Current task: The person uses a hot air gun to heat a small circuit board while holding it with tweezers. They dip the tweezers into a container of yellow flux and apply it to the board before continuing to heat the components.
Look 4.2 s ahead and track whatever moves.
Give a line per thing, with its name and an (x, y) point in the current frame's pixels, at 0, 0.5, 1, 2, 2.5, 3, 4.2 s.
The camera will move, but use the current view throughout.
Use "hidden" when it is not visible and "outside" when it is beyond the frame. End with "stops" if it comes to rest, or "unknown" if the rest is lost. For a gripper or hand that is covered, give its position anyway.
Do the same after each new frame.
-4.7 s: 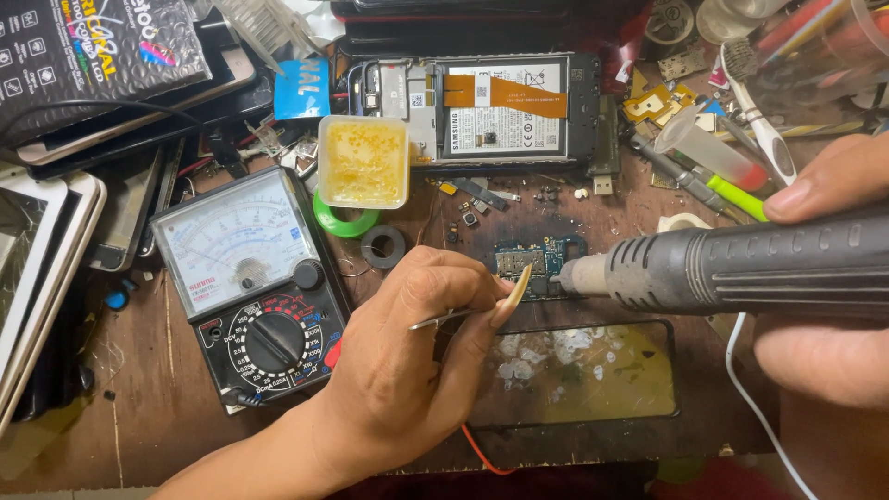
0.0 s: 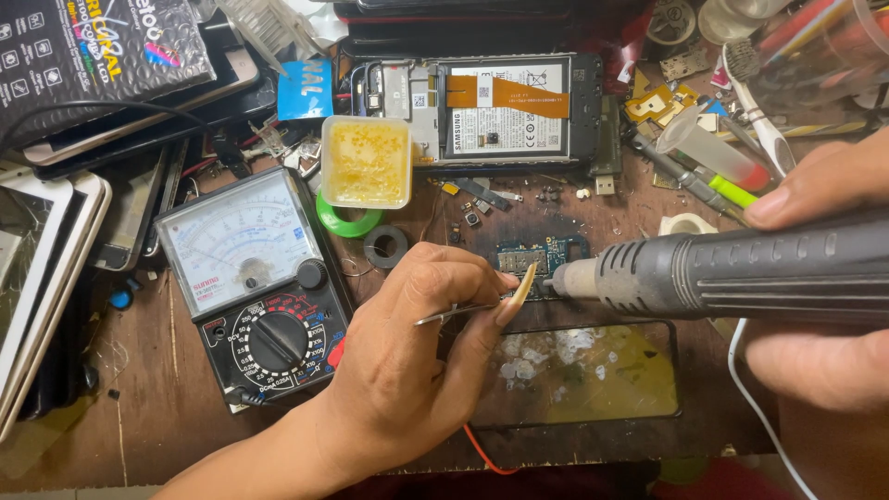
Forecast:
black and grey hot air gun: hidden hidden (722, 278) (727, 275) (730, 274) (742, 268) (737, 271)

